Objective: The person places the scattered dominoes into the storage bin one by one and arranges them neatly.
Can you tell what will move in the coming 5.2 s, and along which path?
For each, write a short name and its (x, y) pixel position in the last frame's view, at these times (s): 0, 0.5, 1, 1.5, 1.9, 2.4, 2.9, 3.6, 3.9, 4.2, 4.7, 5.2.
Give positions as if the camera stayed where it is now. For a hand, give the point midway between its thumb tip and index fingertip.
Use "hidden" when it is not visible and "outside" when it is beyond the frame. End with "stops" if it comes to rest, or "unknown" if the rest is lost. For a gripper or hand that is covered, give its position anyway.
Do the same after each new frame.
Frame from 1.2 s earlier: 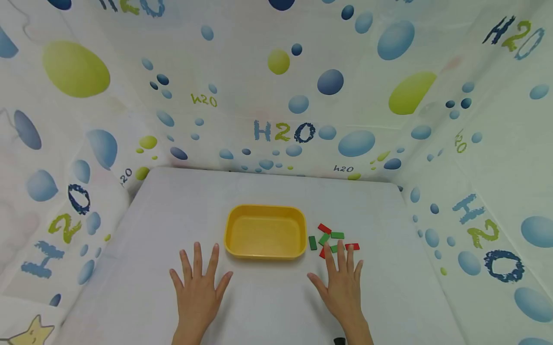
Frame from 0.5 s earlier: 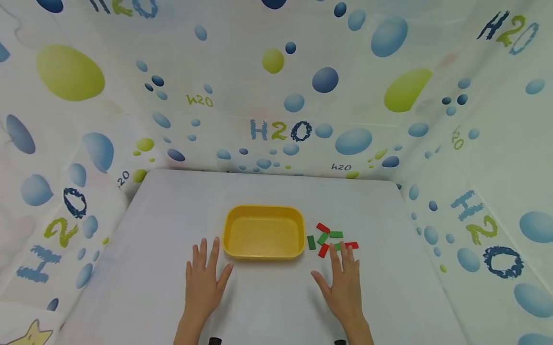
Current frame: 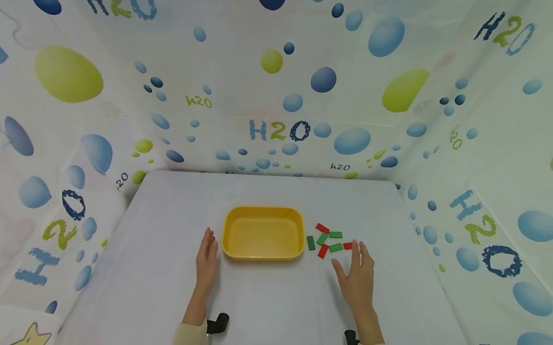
red domino: (350, 246) (350, 246) (350, 246) (350, 246) (351, 244) (353, 244) (350, 235) (322, 221) (307, 218) (292, 217) (266, 217) (250, 224)
right hand: (337, 251) (344, 246) (347, 246) (345, 246) (347, 246) (349, 246) (345, 236) (316, 221) (302, 218) (286, 217) (259, 217) (244, 227)

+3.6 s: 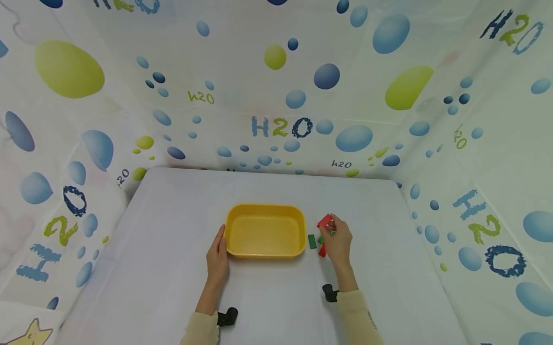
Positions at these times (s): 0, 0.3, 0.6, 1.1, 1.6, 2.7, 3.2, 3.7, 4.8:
red domino: (326, 220) (311, 217) (295, 217) (269, 216) (252, 223) (239, 232) stops
right hand: (319, 221) (305, 217) (288, 216) (262, 216) (246, 226) (234, 231) (231, 233) (231, 233) (247, 221)

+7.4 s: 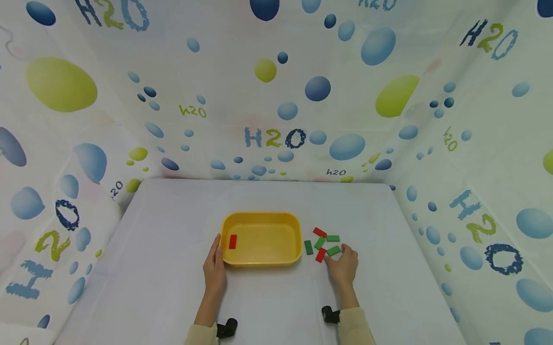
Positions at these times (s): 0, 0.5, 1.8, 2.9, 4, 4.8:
green domino: (334, 251) (334, 251) (340, 249) (312, 221) (254, 223) (243, 232)
right hand: (328, 252) (327, 252) (335, 248) (304, 221) (246, 224) (235, 233)

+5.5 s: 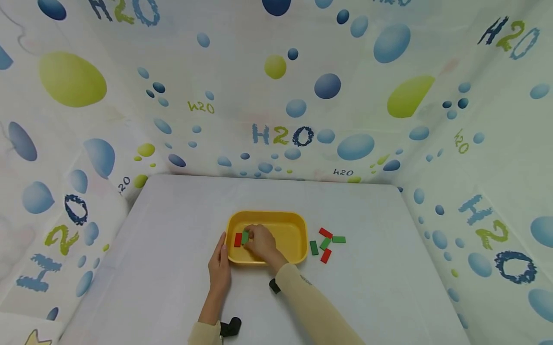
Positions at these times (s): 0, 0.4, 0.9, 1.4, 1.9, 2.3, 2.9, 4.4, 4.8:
right hand: (237, 238) (237, 239) (237, 241) (236, 241) (236, 240) (238, 237) (252, 228) (329, 246) (326, 251)

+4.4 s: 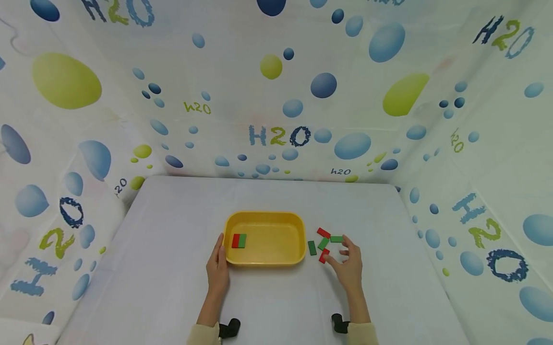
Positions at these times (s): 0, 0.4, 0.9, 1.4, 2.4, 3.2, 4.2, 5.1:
red domino: (324, 256) (324, 256) (324, 256) (324, 256) (324, 255) (325, 255) (331, 241) (305, 223)
right hand: (328, 246) (325, 251) (320, 254) (318, 255) (317, 254) (317, 255) (322, 241) (296, 223)

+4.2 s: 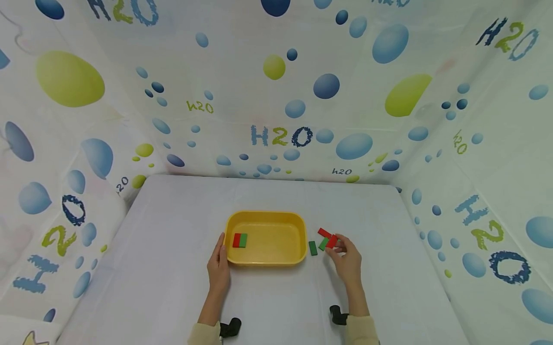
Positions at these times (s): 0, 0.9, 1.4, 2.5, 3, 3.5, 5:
red domino: (333, 241) (306, 223) (282, 220) (256, 230) (252, 233) (250, 237) (249, 241)
right hand: (324, 241) (298, 223) (274, 221) (247, 230) (244, 235) (242, 238) (242, 242)

